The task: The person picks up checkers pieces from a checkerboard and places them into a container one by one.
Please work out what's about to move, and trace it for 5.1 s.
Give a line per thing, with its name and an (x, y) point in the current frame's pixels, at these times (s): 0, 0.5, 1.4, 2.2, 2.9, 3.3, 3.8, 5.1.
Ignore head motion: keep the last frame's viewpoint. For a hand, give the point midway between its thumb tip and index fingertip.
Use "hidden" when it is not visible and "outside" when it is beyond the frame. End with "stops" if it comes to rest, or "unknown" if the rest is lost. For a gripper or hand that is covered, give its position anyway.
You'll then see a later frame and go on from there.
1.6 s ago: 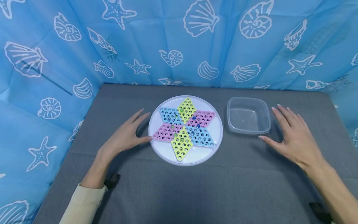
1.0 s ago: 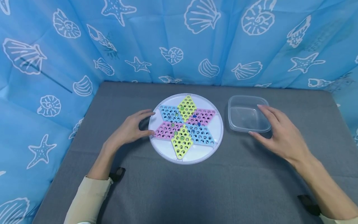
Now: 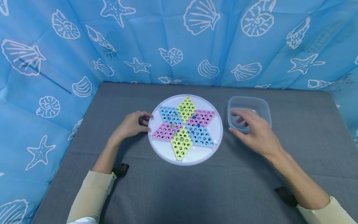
dark blue glass marble: (199, 125) (199, 125) (199, 125) (199, 125) (198, 125) (198, 125) (199, 123) (228, 115)
right hand: (235, 122) (225, 121) (210, 121) (204, 124) (200, 126) (200, 126) (201, 124) (230, 116)

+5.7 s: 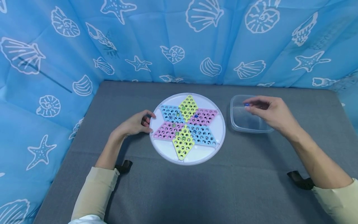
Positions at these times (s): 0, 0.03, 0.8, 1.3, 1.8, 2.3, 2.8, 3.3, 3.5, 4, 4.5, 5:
dark blue glass marble: (247, 105) (247, 104) (244, 104) (239, 105) (236, 107) (235, 109) (235, 110) (235, 109) stops
right hand: (248, 106) (249, 106) (246, 105) (241, 105) (239, 107) (238, 109) (238, 111) (238, 110) (238, 109) (242, 104) (235, 101) (223, 102)

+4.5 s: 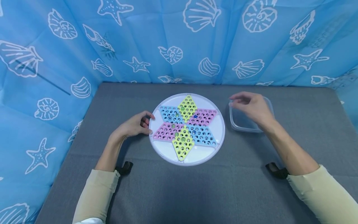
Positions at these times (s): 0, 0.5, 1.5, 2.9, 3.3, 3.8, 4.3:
dark blue glass marble: (195, 116) (195, 116) (195, 116) (195, 116) (196, 116) (195, 114) (200, 110)
right hand: (234, 101) (222, 102) (204, 110) (198, 118) (198, 117) (198, 116) (202, 111)

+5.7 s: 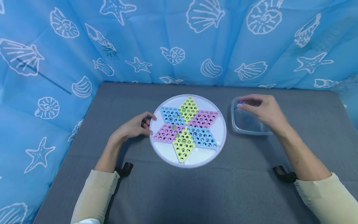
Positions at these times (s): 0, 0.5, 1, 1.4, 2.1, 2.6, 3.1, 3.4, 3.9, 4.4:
dark blue glass marble: (240, 102) (241, 106) (238, 110) (236, 112) stops
right hand: (241, 103) (243, 106) (241, 111) (239, 113) (238, 114) (239, 111) (239, 106) (234, 106) (224, 114) (215, 120)

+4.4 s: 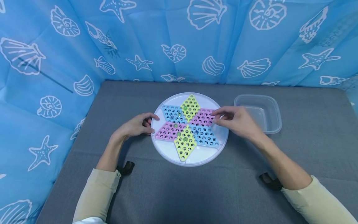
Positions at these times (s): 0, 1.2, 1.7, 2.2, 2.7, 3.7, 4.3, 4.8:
clear blue-swirled glass marble: (196, 132) (196, 132) (196, 132) (196, 132) (197, 130) (206, 120) (219, 116) (234, 111)
right hand: (217, 119) (201, 130) (199, 133) (199, 133) (200, 130) (209, 122) (221, 117) (236, 112)

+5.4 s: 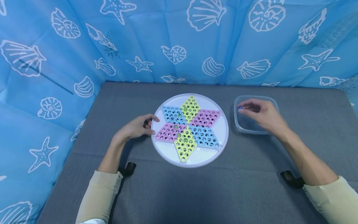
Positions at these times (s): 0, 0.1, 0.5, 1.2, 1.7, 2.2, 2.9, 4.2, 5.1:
right hand: (243, 108) (244, 108) (244, 111) (242, 113) (241, 115) (241, 112) (240, 110) (208, 127) (193, 136)

